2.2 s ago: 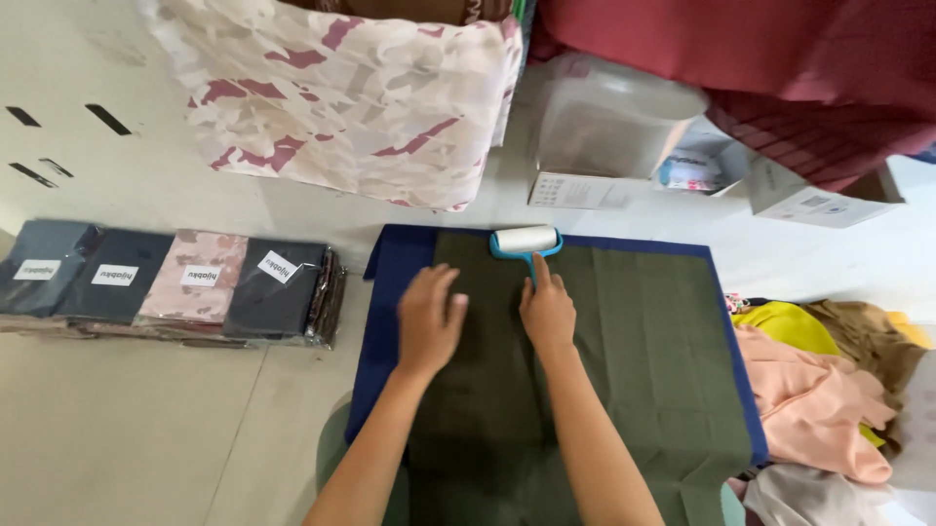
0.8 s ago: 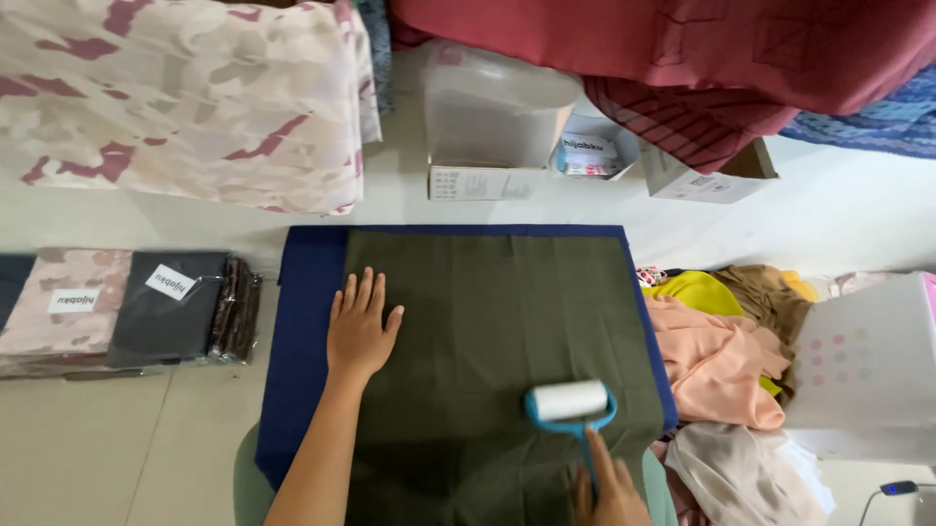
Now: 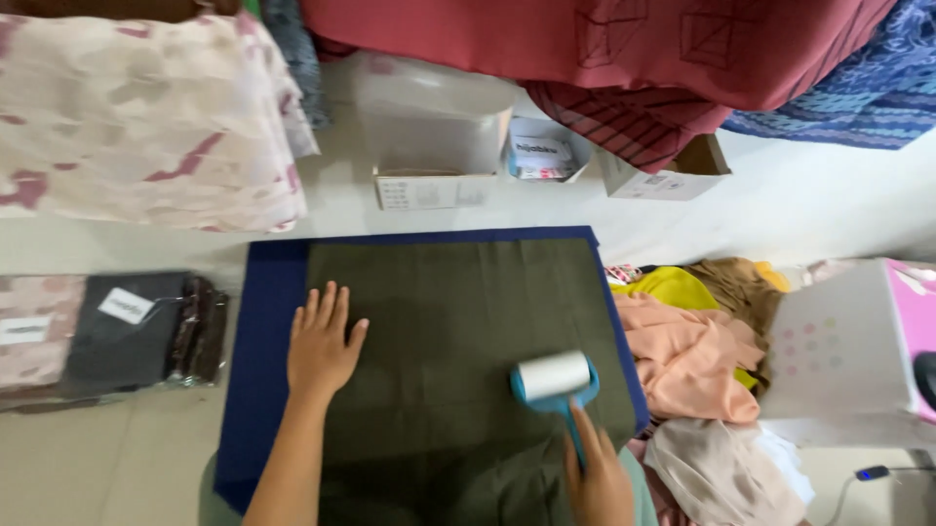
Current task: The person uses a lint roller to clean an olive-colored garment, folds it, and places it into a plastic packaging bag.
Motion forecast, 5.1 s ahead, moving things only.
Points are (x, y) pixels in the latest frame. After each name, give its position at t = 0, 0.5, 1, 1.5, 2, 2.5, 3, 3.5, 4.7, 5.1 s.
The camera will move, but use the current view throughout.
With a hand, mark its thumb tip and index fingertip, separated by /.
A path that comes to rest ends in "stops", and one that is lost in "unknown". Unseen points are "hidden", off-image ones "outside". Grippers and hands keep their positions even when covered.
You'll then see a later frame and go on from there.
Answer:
blue lint roller: (557, 390) (549, 269) (593, 393) (590, 261) (625, 366) (418, 390) (557, 363) (507, 345) (394, 281) (503, 271)
left hand: (365, 321)/(344, 292) (365, 320)/(344, 292) (365, 323)/(343, 289) (365, 322)/(343, 288) (359, 319)/(341, 287) (331, 363)/(321, 335) (334, 376)/(318, 343) (332, 375)/(317, 344) (338, 330)/(321, 303) (338, 328)/(319, 302)
right hand: (563, 443)/(569, 403) (555, 301)/(559, 274) (603, 440)/(609, 402) (597, 287)/(600, 265) (638, 402)/(642, 367) (463, 403)/(441, 387) (604, 374)/(579, 354) (548, 354)/(525, 340) (434, 287)/(410, 272) (534, 276)/(516, 259)

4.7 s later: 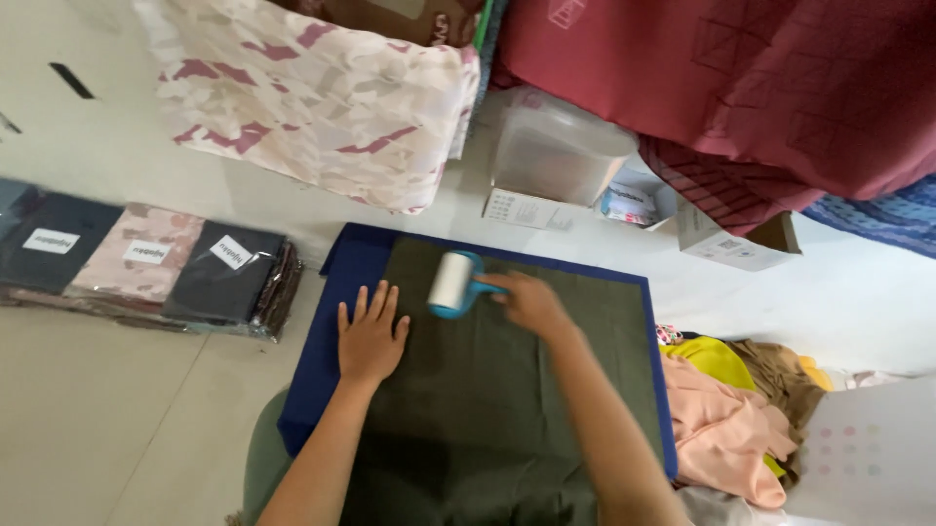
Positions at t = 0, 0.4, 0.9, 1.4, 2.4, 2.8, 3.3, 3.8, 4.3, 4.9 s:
blue lint roller: (465, 285) (565, 298) (701, 316) (787, 230) (783, 258) stops
olive garment: (500, 409) (500, 409) (500, 409) (500, 409) (498, 356) (496, 348) (496, 399) (494, 453) (498, 451) (498, 438)
left hand: (406, 317)/(395, 290) (406, 316)/(393, 289) (408, 316)/(394, 284) (403, 304)/(391, 277) (397, 253)/(388, 237) (393, 254)/(387, 250) (376, 276)/(367, 263) (335, 421)/(346, 422) (334, 433)/(349, 431) (376, 340)/(372, 334)
right hand: (499, 299)/(482, 281) (592, 310)/(579, 291) (746, 351)/(739, 317) (786, 255)/(796, 227) (625, 293)/(644, 276) (629, 300)/(632, 298) (665, 330)/(686, 306) (686, 478)/(675, 441) (678, 479)/(663, 456) (631, 380)/(638, 371)

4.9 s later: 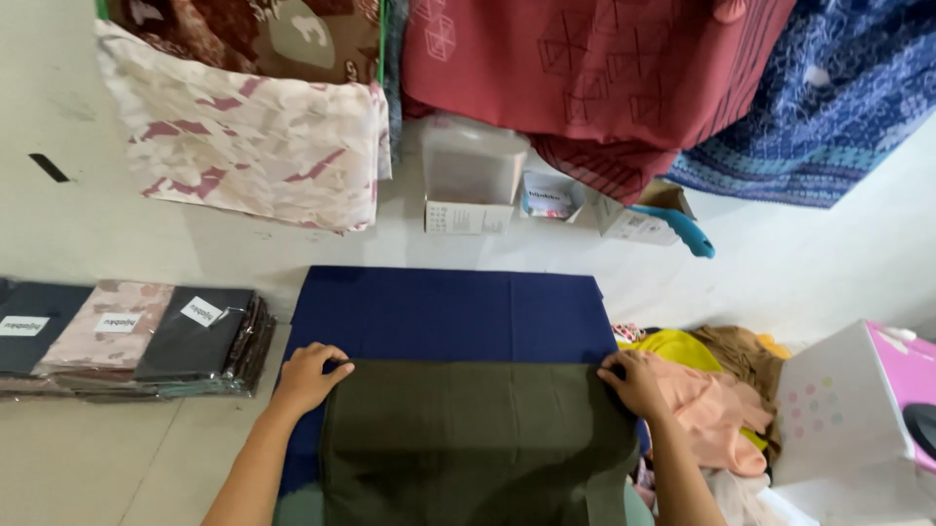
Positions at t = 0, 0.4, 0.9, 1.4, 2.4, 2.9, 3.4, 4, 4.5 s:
blue lint roller: (677, 224) (677, 224) (677, 224) (677, 224) (677, 224) (677, 224) (677, 224) (677, 224) (616, 273)
olive garment: (480, 446) (485, 440) (474, 357) stops
left hand: (350, 365)/(346, 362) (325, 388)/(323, 379) (337, 248)/(330, 251) (364, 279)/(356, 280) (368, 281)/(353, 275) (366, 278)/(361, 261) (391, 306)/(380, 283) (384, 302)/(374, 284) (381, 310)/(374, 289)
right hand: (596, 370)/(601, 361) (671, 415)/(670, 413) (662, 272)/(661, 270) (579, 287)/(584, 287) (552, 296)/(565, 283) (547, 293)/(563, 275) (525, 308)/(537, 282) (705, 220)/(703, 208) (635, 320)/(640, 304)

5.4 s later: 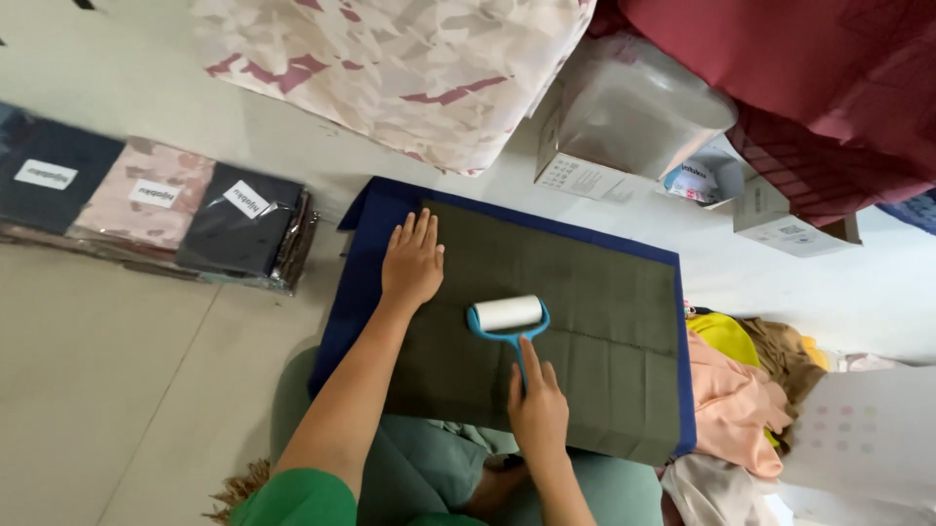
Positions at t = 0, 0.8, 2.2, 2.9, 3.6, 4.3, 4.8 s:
blue lint roller: (512, 327) (547, 341) (629, 262) (665, 260) (722, 335) (868, 241) (859, 249)
left hand: (440, 246)/(433, 218) (446, 248)/(434, 218) (440, 246)/(432, 220) (438, 245)/(430, 220) (439, 242)/(430, 215) (436, 235)/(428, 207) (509, 414)/(523, 367)
right hand: (514, 365)/(519, 336) (543, 384)/(558, 352) (621, 294)/(632, 270) (655, 288)/(669, 266) (718, 375)/(732, 348) (848, 254)/(876, 229) (540, 434)/(554, 397)

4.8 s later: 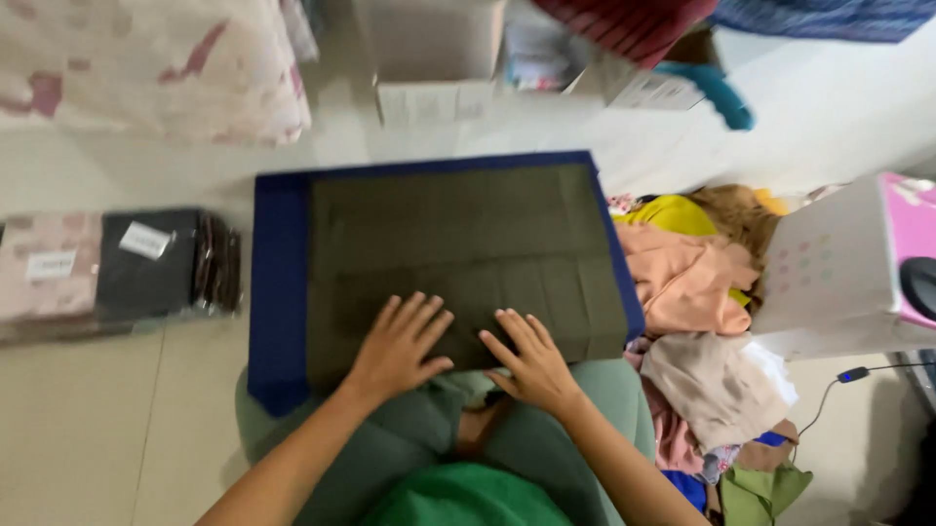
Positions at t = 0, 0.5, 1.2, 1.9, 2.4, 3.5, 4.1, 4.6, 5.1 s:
olive garment: (462, 270) (462, 270) (457, 226) (448, 217) (446, 222) (451, 220) (481, 238) (451, 254) (463, 255)
left hand: (449, 360)/(448, 312) (328, 390)/(363, 351) (302, 207)/(306, 216) (316, 195)/(306, 198) (313, 201)/(306, 204) (320, 187)/(309, 215) (265, 243)/(240, 228) (316, 222)/(305, 209) (429, 258)/(430, 225)
right hand: (489, 369)/(485, 330) (585, 353)/(566, 327) (612, 191)/(617, 189) (574, 178)/(587, 183) (579, 190)/(587, 187) (577, 171)/(579, 167) (697, 222)/(698, 217) (580, 189)/(581, 190) (440, 255)/(435, 226)

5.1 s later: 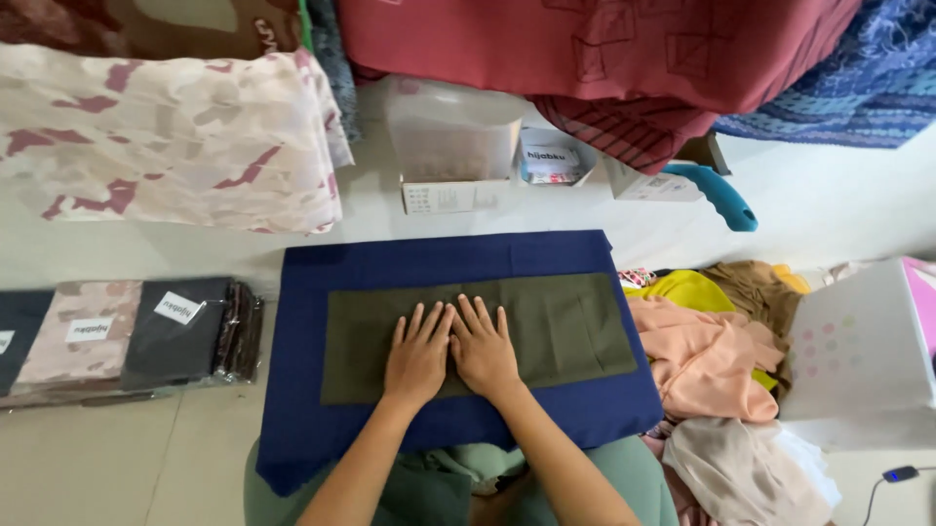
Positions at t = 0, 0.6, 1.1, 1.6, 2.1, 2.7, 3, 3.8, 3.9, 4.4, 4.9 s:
blue lint roller: (714, 187) (714, 187) (694, 170) (456, 361) (399, 315) (453, 292) (471, 330) (515, 296) (529, 329) (566, 312) (585, 369)
left hand: (446, 339)/(448, 306) (377, 340)/(362, 308) (379, 342)/(363, 307) (363, 337)/(351, 307) (352, 338)/(348, 312) (359, 338)/(353, 313) stops
right hand: (457, 335)/(453, 306) (590, 316)/(604, 293) (686, 181)/(695, 156) (493, 391)/(485, 359) (420, 348)/(412, 323) (465, 324)/(465, 301) (483, 371)/(483, 343) (521, 335)/(526, 307) (535, 375)/(539, 343) (571, 348)/(576, 323) (595, 414)/(598, 382)

